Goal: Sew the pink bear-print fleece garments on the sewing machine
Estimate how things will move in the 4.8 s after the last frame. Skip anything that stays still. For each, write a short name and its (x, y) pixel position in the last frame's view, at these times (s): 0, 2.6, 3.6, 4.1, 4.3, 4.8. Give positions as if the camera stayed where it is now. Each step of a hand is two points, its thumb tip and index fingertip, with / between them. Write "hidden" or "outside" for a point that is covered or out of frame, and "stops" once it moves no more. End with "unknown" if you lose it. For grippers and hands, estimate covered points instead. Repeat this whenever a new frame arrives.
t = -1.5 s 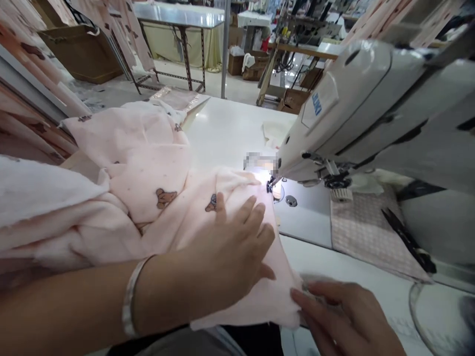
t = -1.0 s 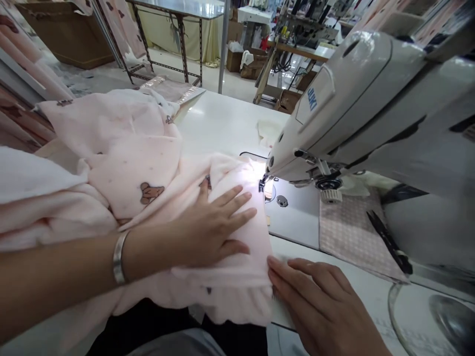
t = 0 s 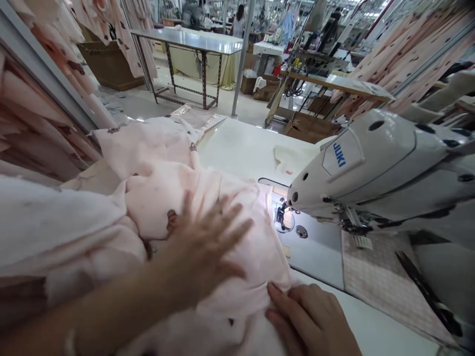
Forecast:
pink bear-print fleece garment: (193, 227) (164, 326) (190, 257) (198, 266) (198, 267) (203, 244)
left hand: (233, 248)/(240, 213) (275, 279)/(271, 265) (275, 220)/(270, 216) (287, 262)/(284, 229) (285, 256)/(283, 225) (292, 333)/(295, 340)

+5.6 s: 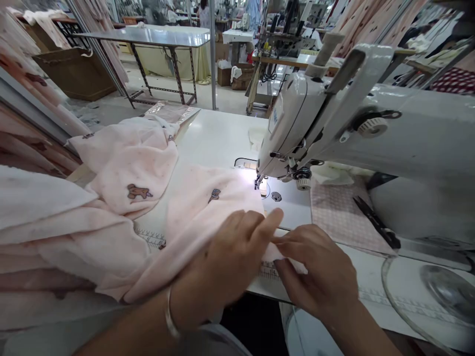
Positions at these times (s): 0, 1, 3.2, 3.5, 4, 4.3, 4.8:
pink bear-print fleece garment: (186, 222) (187, 202) hidden (175, 232) (173, 237) stops
left hand: (270, 245)/(278, 221) (257, 248)/(265, 216) unknown
right hand: (282, 253)/(276, 253) (272, 247)/(260, 242) (258, 271)/(275, 225) (265, 257)/(258, 245) (256, 256)/(251, 249) (245, 273)/(225, 258) (246, 264)/(227, 258)

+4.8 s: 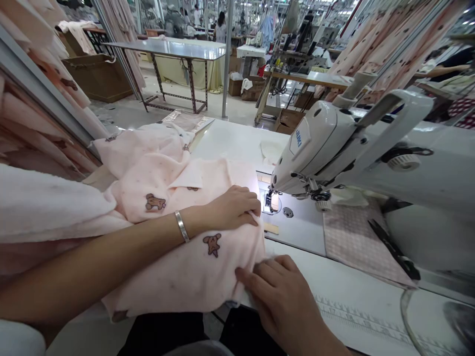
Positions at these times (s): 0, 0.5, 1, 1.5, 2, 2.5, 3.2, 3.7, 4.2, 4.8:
pink bear-print fleece garment: (186, 247) (184, 245) (188, 243) (184, 247) (182, 255) (181, 219) (191, 212) (197, 187) (171, 208) (155, 194)
left hand: (258, 221)/(254, 218) (257, 219)/(254, 219) (255, 218)/(250, 217) (257, 215)/(249, 220) (253, 215)/(257, 222) (264, 227)/(267, 216) (254, 231)/(262, 236) (267, 200)/(262, 204) unknown
right hand: (260, 283)/(241, 275) (271, 301)/(252, 296) (275, 291)/(259, 284) (270, 288)/(256, 283) (275, 291)/(261, 285) (278, 264)/(267, 262) (274, 267)/(265, 258) (276, 225)/(267, 220) (195, 229)/(180, 211) (270, 260)/(261, 246)

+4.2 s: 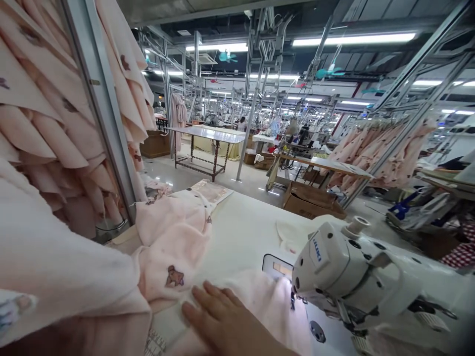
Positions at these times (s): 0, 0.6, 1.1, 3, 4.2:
pink bear-print fleece garment: (186, 297) (178, 278) (190, 293) (197, 279) (228, 335)
right hand: (206, 337)/(194, 304) outside outside/(272, 353) (310, 324)/(319, 329) outside/(301, 317)

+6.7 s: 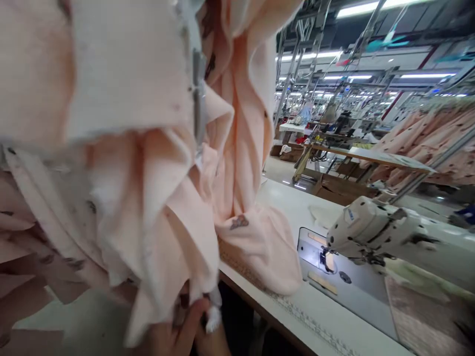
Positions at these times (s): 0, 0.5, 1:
pink bear-print fleece garment: (141, 178) (197, 207) (244, 232)

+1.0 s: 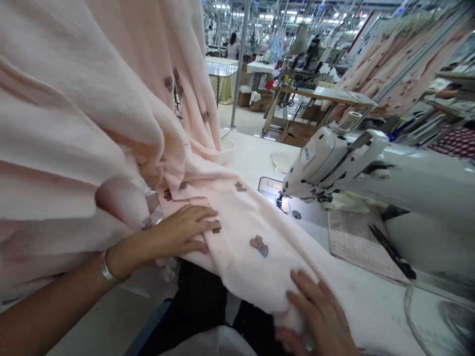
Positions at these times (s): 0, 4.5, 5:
left hand: (210, 245)/(220, 227) (253, 211)/(254, 187) unknown

